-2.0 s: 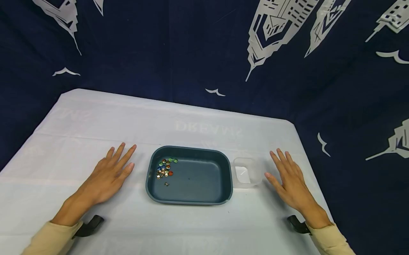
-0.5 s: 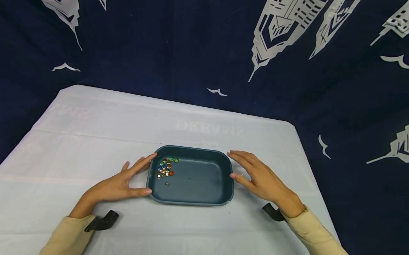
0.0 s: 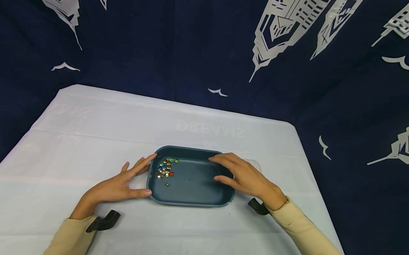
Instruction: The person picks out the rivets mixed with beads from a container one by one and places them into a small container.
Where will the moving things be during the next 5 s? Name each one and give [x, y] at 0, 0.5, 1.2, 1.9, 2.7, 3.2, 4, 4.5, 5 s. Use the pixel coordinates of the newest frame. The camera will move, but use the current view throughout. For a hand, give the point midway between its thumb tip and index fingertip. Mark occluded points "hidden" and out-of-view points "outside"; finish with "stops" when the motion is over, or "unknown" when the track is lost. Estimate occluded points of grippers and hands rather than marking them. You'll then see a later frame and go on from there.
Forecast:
small metal rivet: [167, 185] [167, 185] [167, 185] [167, 185] [167, 185] [168, 185] [174, 178] [185, 174] [197, 171]
right hand: [217, 170] [202, 172] [186, 177] [172, 182] [170, 188] [171, 188] [176, 180] [187, 178] [200, 174]

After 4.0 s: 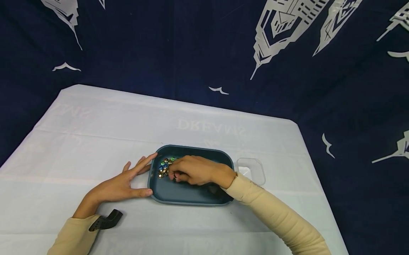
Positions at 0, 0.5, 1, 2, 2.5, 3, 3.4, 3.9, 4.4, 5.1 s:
small metal rivet: [175, 178] [186, 173] [198, 170] [231, 166] [246, 168] [252, 169] [255, 168] [244, 181] hidden hidden
right hand: [177, 180] [188, 177] [201, 173] [234, 168] [249, 169] [256, 171] [258, 170] [259, 170] [255, 169] [239, 169]

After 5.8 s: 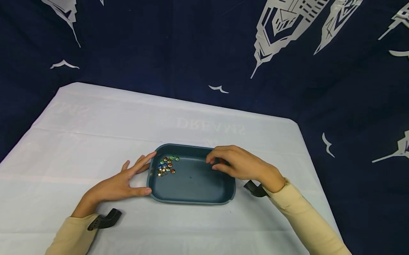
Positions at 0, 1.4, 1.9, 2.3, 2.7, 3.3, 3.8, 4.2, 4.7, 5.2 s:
small metal rivet: [168, 170] hidden hidden hidden [167, 171] [167, 171] [167, 171] [172, 170] [181, 165] [196, 163]
right hand: [214, 167] [173, 172] [169, 175] [169, 175] [169, 176] [168, 176] [170, 176] [174, 174] [184, 168] [199, 165]

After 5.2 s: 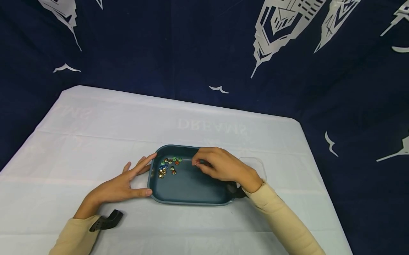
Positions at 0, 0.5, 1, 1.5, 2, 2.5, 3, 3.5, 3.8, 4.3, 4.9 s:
small metal rivet: [196, 164] [213, 159] [228, 161] [240, 161] [248, 165] [252, 166] hidden hidden hidden hidden hidden
right hand: [199, 166] [216, 162] [232, 162] [244, 163] [251, 166] [255, 168] [258, 167] [254, 166] [251, 164] [242, 162] [226, 160]

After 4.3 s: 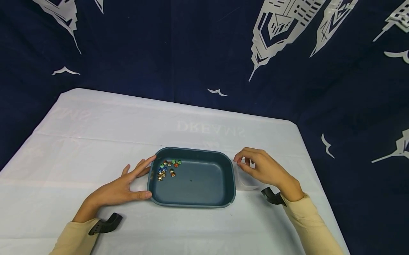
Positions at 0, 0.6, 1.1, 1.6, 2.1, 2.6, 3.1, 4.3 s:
right hand: [241, 163] [225, 162] [212, 162] [197, 164] [184, 170] [173, 173] [169, 174] [167, 177]

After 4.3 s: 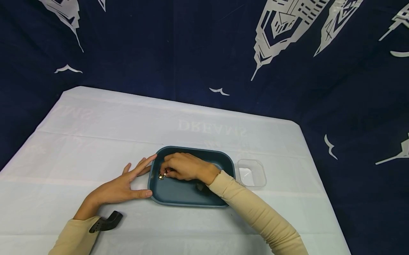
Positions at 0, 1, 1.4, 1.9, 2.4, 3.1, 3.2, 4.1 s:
small metal rivet: [166, 173] [167, 171] [169, 169] [176, 168] [189, 164] [206, 162] [209, 162] [229, 162]
right hand: [168, 176] [170, 175] [172, 173] [181, 172] [193, 167] [209, 165] [212, 165] [232, 164]

